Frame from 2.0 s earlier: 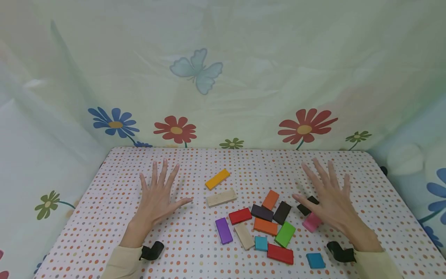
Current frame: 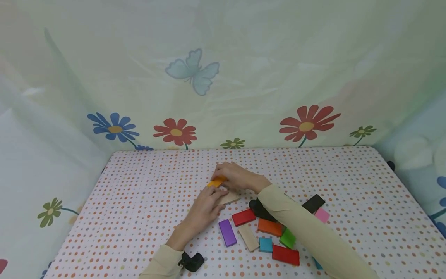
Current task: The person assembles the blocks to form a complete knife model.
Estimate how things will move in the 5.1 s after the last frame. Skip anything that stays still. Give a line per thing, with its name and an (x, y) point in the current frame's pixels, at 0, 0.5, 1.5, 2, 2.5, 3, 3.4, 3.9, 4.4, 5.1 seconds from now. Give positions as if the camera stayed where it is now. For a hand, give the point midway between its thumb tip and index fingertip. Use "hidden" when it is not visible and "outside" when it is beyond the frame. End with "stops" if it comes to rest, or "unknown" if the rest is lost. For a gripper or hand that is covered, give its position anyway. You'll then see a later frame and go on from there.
long yellow block: (219, 181) (220, 182) (250, 179) (246, 178) (243, 180) stops
long beige block: (225, 198) (225, 198) (214, 184) stops
left hand: (236, 199) (237, 199) (224, 182) stops
right hand: (227, 183) (228, 183) (257, 182) (253, 180) (249, 182) (246, 183) (246, 183) (253, 174) (277, 199) (278, 203)

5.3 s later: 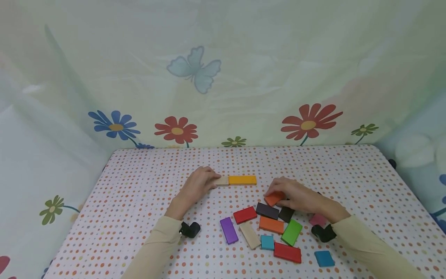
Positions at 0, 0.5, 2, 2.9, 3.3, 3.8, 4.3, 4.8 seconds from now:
short orange block: (275, 198) (274, 191) (266, 179) stops
black block: (317, 200) (317, 200) (317, 200) (317, 200) (315, 201) (314, 200) (312, 199) (295, 183)
right hand: (279, 202) (279, 194) (270, 180) (307, 199) (314, 206) (316, 205) (316, 202) (303, 185)

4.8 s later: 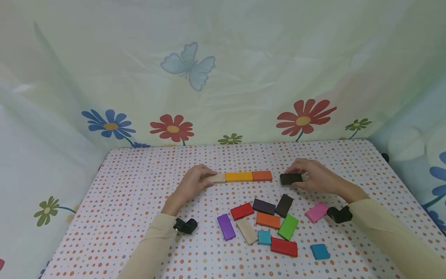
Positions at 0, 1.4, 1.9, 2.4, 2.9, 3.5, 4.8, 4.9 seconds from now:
black block: (291, 178) (281, 175) stops
black end block: (284, 205) (284, 205) (284, 205) (284, 205) (284, 206) (292, 204) (302, 174) (301, 174)
right hand: (298, 181) (288, 177) (289, 173) (290, 203) (290, 210) (297, 209) (307, 175) (306, 175)

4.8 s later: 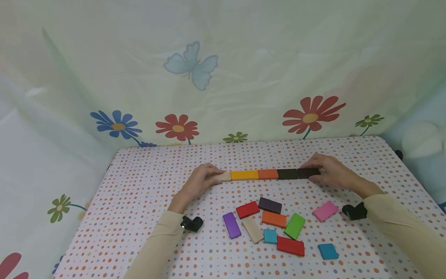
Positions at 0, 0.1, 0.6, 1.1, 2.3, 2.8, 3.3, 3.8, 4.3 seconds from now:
dark purple-brown block: (270, 205) (270, 205) (270, 205) (270, 205) (275, 194) (274, 182) stops
right hand: (314, 174) (313, 174) (310, 171) (275, 197) (279, 196) (280, 184) (280, 184) (280, 184) (275, 186)

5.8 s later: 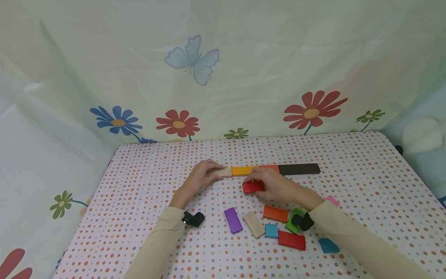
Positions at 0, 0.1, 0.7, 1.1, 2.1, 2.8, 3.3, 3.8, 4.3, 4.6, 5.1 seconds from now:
bright orange block: (275, 214) (275, 214) (275, 214) (275, 214) (275, 214) (275, 214) (276, 212) (278, 195) (277, 187) stops
right hand: (259, 190) (260, 186) (261, 183) (260, 181) (263, 175) (275, 208) (278, 217) (282, 197) (282, 188) stops

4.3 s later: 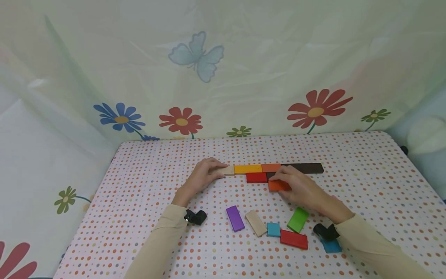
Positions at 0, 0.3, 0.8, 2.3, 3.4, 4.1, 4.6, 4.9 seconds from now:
short beige block: (256, 223) (256, 223) (256, 223) (256, 223) (260, 190) (258, 187) stops
right hand: (284, 187) (284, 189) (284, 189) (258, 224) (265, 192) (264, 188) stops

